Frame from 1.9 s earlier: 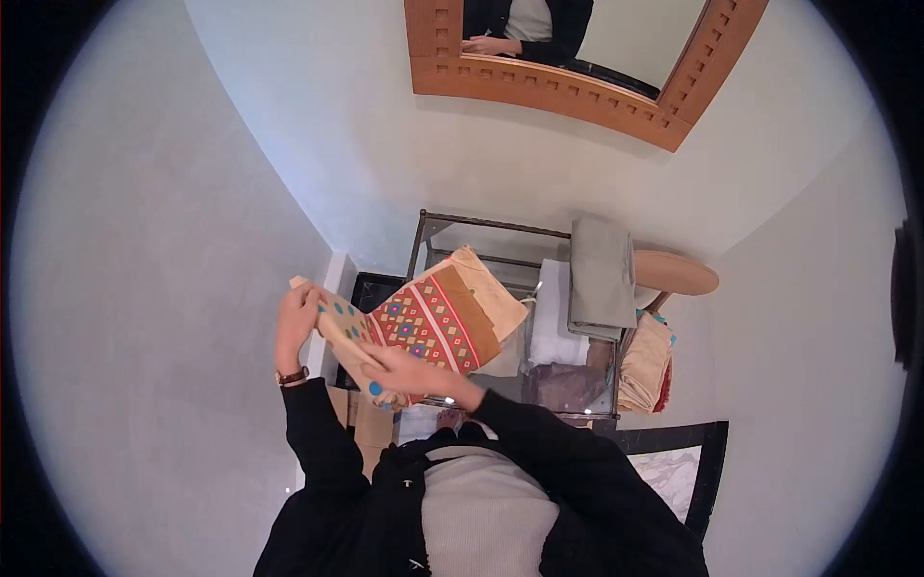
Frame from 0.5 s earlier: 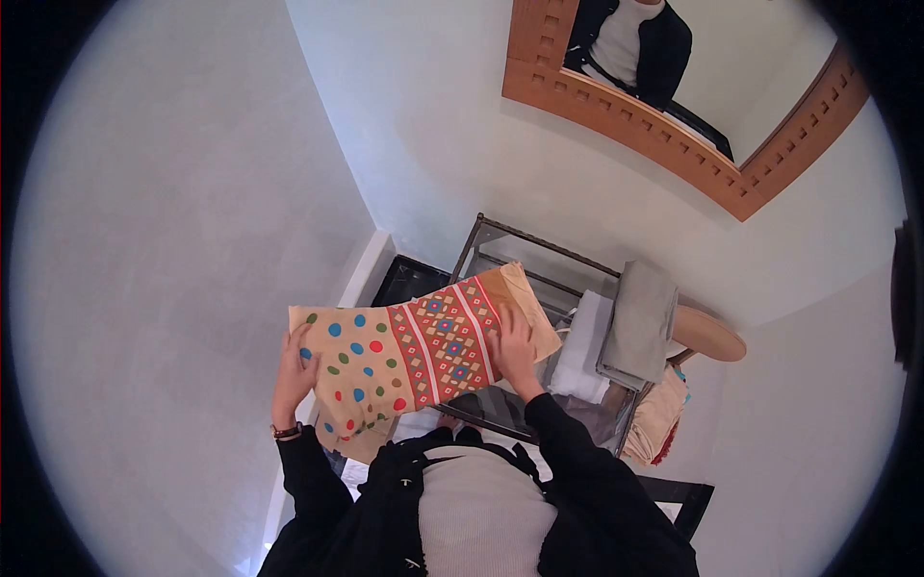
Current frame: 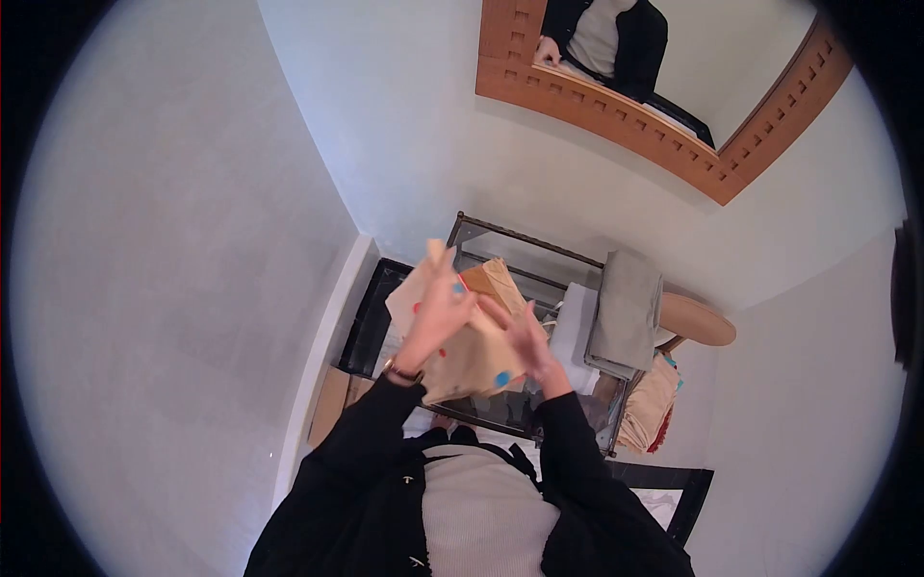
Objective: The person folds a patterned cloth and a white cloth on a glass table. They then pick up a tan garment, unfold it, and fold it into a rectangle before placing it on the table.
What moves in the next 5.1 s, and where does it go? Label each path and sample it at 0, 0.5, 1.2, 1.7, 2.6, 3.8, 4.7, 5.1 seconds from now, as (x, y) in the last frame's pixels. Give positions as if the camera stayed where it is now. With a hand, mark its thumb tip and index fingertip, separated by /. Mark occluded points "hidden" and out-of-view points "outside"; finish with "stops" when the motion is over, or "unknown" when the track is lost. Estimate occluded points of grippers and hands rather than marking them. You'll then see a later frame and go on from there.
beige polka-dot patterned cloth: (459, 332) (467, 325) (467, 326) (488, 355) (505, 353) (530, 362) (568, 292) (570, 294)
left hand: (468, 295)/(451, 251) (447, 355)/(433, 322) (413, 334)/(396, 320) (432, 346)/(424, 324) (475, 363)/(478, 321) (516, 370)/(516, 368) (549, 316)/(546, 297) (549, 337)/(550, 308)
right hand: (530, 302)/(482, 306) (518, 309)/(517, 291) (521, 334)/(543, 324) (535, 387)/(549, 389) (489, 366)/(510, 341) (545, 377)/(544, 381) (576, 320)/(597, 309) (573, 339)/(589, 321)

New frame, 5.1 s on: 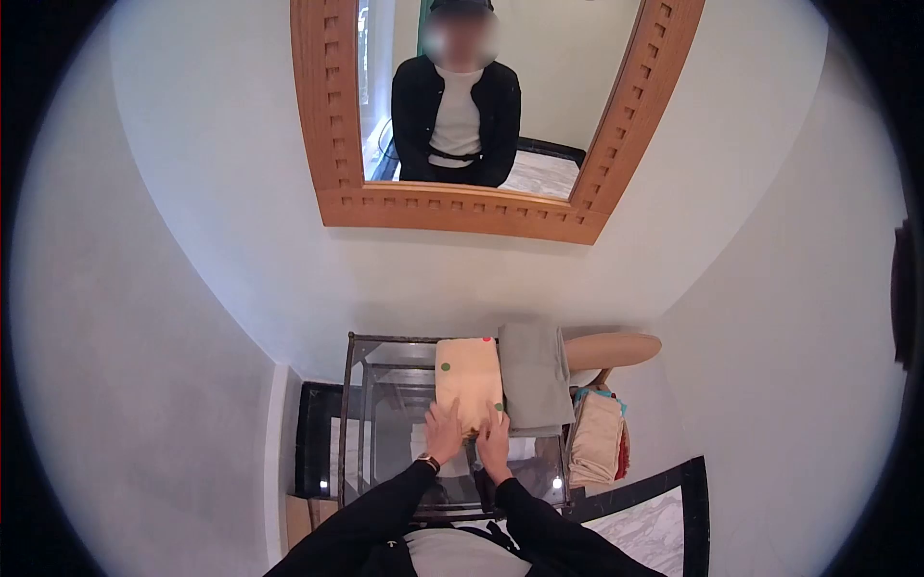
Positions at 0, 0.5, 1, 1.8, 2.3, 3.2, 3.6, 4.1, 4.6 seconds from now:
beige polka-dot patterned cloth: (469, 381) (472, 386) (472, 386) (472, 386) (473, 386) (535, 352) (541, 379) (538, 368) (537, 382)
folded grey cloth: (536, 375) (536, 375) (536, 375) (536, 375) (536, 375) (536, 375) (536, 375) (536, 375) (502, 358)
left hand: (462, 426)/(454, 400) (485, 446)/(492, 414) (491, 444)/(492, 414) unknown
right hand: (483, 422)/(493, 402) (555, 476)/(553, 472) (582, 466)/(582, 463) (573, 462)/(586, 448) (583, 458)/(585, 453) (571, 384)/(537, 382) (560, 371)/(553, 371) (552, 370)/(569, 363) (551, 386)/(546, 392)

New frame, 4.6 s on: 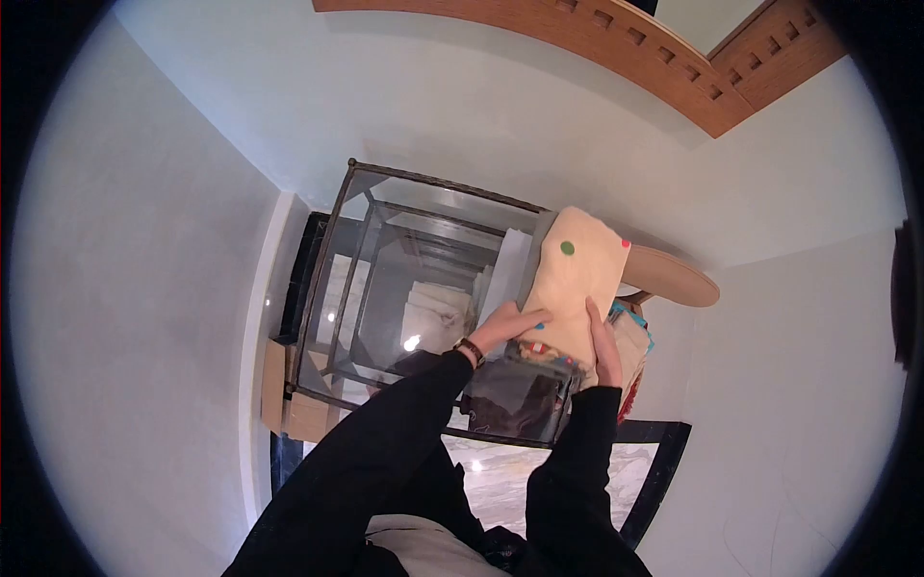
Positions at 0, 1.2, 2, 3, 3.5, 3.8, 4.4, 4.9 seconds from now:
beige polka-dot patterned cloth: (575, 286) (410, 481) (406, 480) (419, 353) (439, 314) (439, 312) (452, 278) (452, 274)
folded grey cloth: (540, 238) (403, 546) (406, 534) hidden hidden hidden hidden hidden
left hand: (547, 315)/(527, 327) (385, 505)/(400, 507) (376, 498)/(395, 498) (390, 380)/(397, 373) (391, 346)/(398, 331) (390, 344)/(394, 341) (410, 323)/(417, 321) (401, 323)/(412, 317)
right hand: (591, 301)/(581, 302) (430, 505)/(423, 498) (428, 492)/(421, 492) (427, 367)/(433, 356) (448, 327)/(453, 317) (450, 321)/(468, 311) (458, 323)/(476, 319) (441, 327)/(470, 325)

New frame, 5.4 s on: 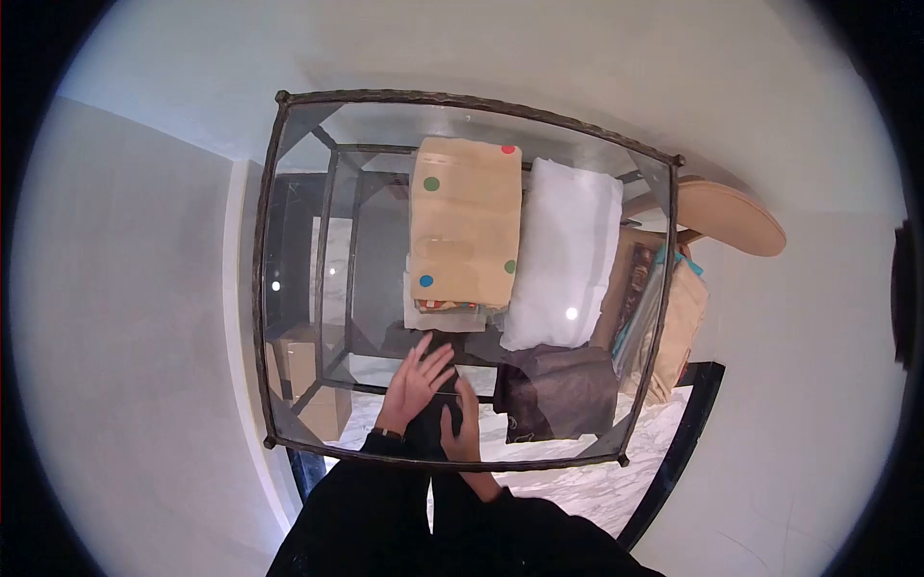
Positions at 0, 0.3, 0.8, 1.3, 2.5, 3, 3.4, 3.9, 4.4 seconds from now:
white cloth: (564, 255) (564, 255) (564, 255) (569, 257) (659, 277) (668, 250) (655, 246) (646, 250) (674, 256)
left hand: (411, 350)/(430, 334) (421, 426)/(442, 415) (389, 465)/(400, 452) (423, 465)/(432, 458) (435, 458)/(442, 450) (440, 457)/(446, 449) stops
right hand: (449, 407)/(463, 380) (558, 484)/(552, 480) (640, 312)/(640, 296) (579, 271)/(603, 262) (678, 284)/(665, 279) (677, 239)/(679, 245) (673, 228)/(686, 253) (646, 219)/(676, 220) (666, 297)/(691, 304)

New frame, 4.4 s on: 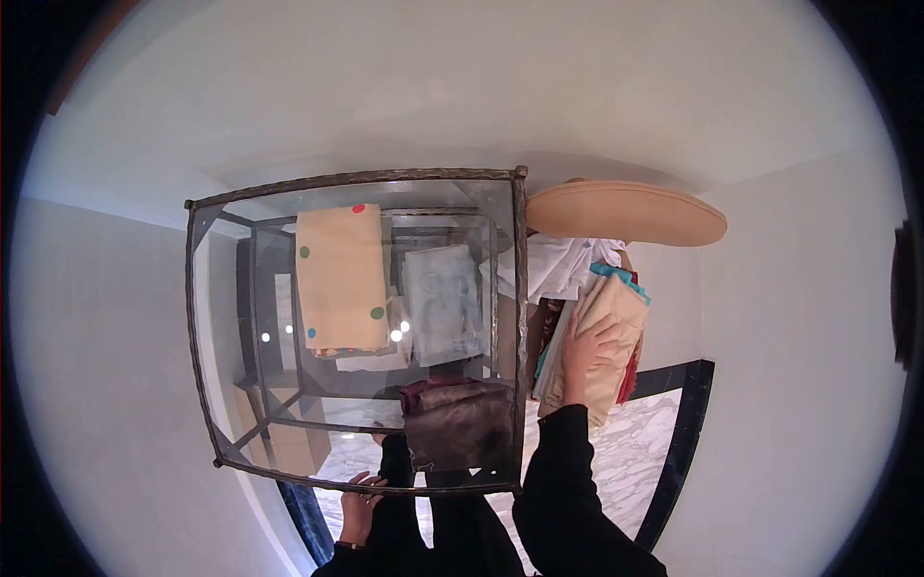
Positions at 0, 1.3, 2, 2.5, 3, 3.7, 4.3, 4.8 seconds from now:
tan garment: (605, 343) (666, 458) (312, 505) (275, 462) (230, 510) (211, 464) (204, 496) (188, 560)
left hand: (358, 481)/(367, 473) (414, 523)/(416, 535) (241, 437)/(299, 432) (268, 413)/(261, 386) (234, 449)/(238, 418) (222, 438)/(199, 407) (231, 464)/(226, 448) (257, 552)/(255, 556)
right hand: (580, 314)/(614, 316) (727, 434)/(695, 399) (275, 450)/(287, 408) (427, 442)/(460, 415) (243, 515)/(222, 495) (284, 471)/(277, 439) (307, 480)/(299, 455) (381, 463)/(350, 447)

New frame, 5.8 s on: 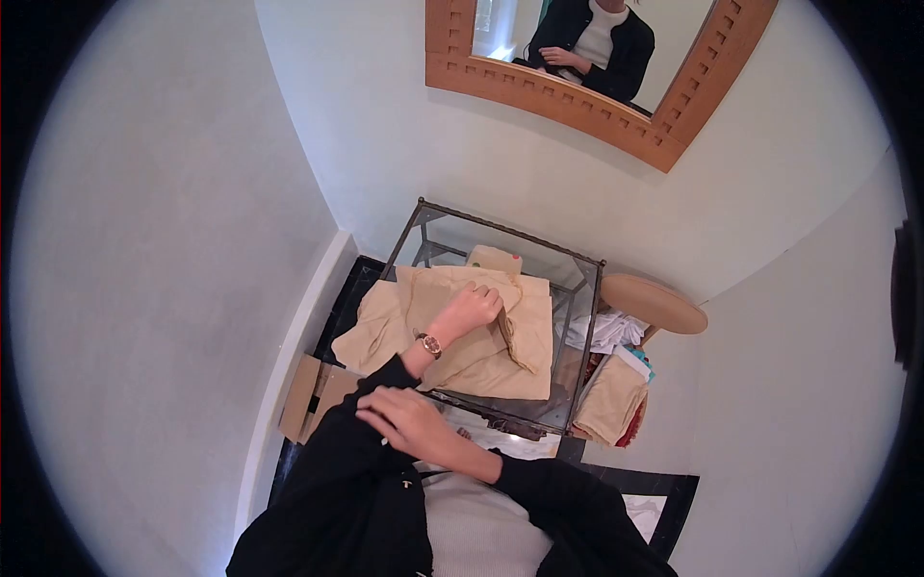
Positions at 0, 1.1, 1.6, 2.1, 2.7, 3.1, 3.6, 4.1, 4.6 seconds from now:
left hand: (488, 307)/(487, 304) (469, 301)/(467, 299) (532, 288)/(533, 282) (538, 249)/(535, 246) (571, 280)/(573, 276) (593, 296)/(598, 290) (564, 325)/(567, 318) (601, 401)/(582, 366) (599, 406)/(592, 410)
right hand: (362, 420)/(366, 403) (366, 454)/(350, 462) (383, 406)/(373, 405) (352, 441)/(336, 440) (364, 413)/(349, 418) (346, 449)/(331, 455) (359, 443)/(338, 446) (485, 241)/(473, 237) (540, 274)/(533, 268)

